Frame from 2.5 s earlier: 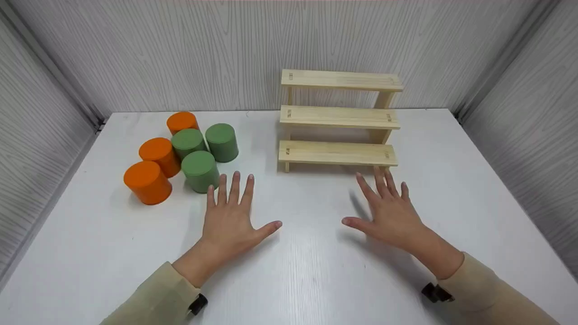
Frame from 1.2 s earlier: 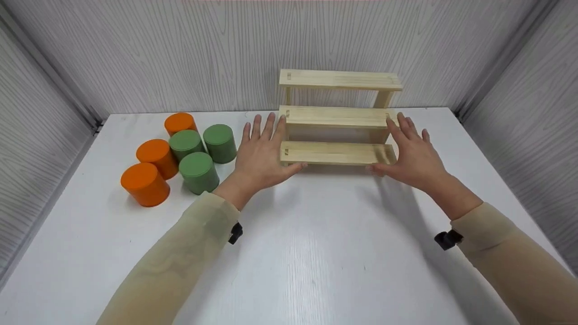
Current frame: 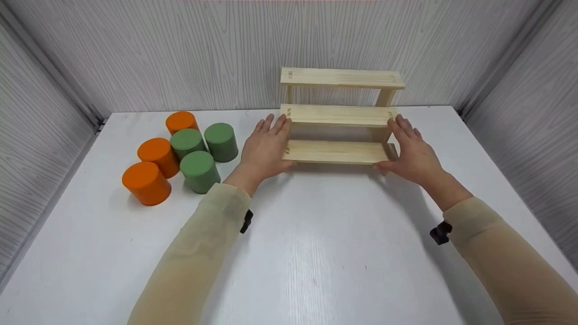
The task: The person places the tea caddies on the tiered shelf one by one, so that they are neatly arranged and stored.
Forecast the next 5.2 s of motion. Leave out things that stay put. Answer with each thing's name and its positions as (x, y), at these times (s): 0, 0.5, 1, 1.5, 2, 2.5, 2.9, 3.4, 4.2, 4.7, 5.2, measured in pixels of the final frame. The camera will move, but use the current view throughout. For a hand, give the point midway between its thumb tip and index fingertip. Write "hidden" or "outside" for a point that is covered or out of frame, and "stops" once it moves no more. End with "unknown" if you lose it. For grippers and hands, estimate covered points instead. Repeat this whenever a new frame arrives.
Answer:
three-tier wooden shelf: (339, 116) (339, 116) (336, 120) (328, 127) (320, 135) (314, 141) (310, 147) (305, 154) (300, 162) stops
left hand: (289, 138) (288, 138) (284, 143) (276, 151) (267, 160) (260, 171) unknown

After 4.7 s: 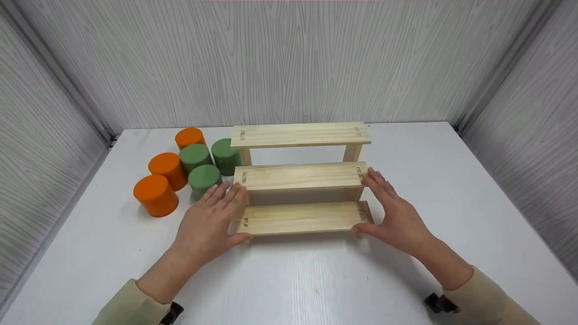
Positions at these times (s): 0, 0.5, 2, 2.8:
left hand: (244, 209) (236, 206) (147, 174) (147, 182)

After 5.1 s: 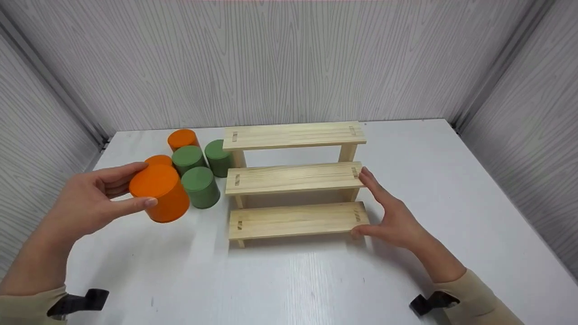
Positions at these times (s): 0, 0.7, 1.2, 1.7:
orange tea caddy: (160, 192) (221, 196) (260, 199) (289, 202)
left hand: (149, 179) (214, 183) (254, 186) (283, 190)

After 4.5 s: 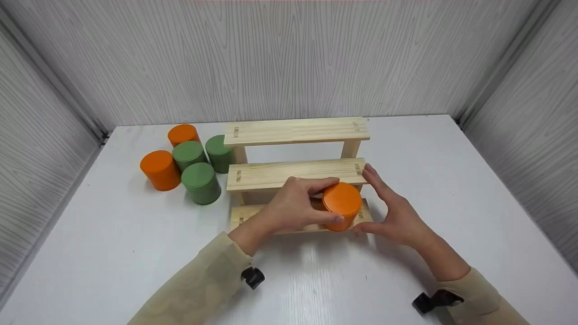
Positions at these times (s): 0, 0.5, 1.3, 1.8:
left hand: (338, 194) (338, 195) (334, 194) (306, 190)

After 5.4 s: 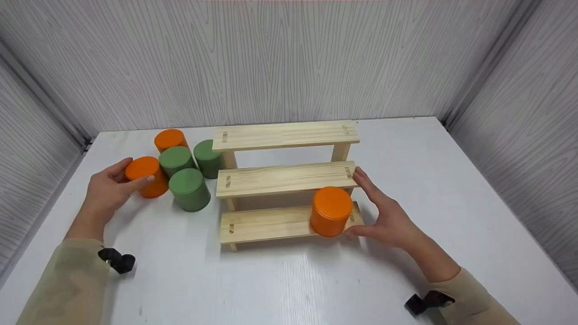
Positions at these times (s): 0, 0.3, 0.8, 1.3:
orange tea caddy: (147, 177) (147, 177) (144, 179) (135, 179)
left hand: (138, 162) (138, 162) (135, 163) (125, 163)

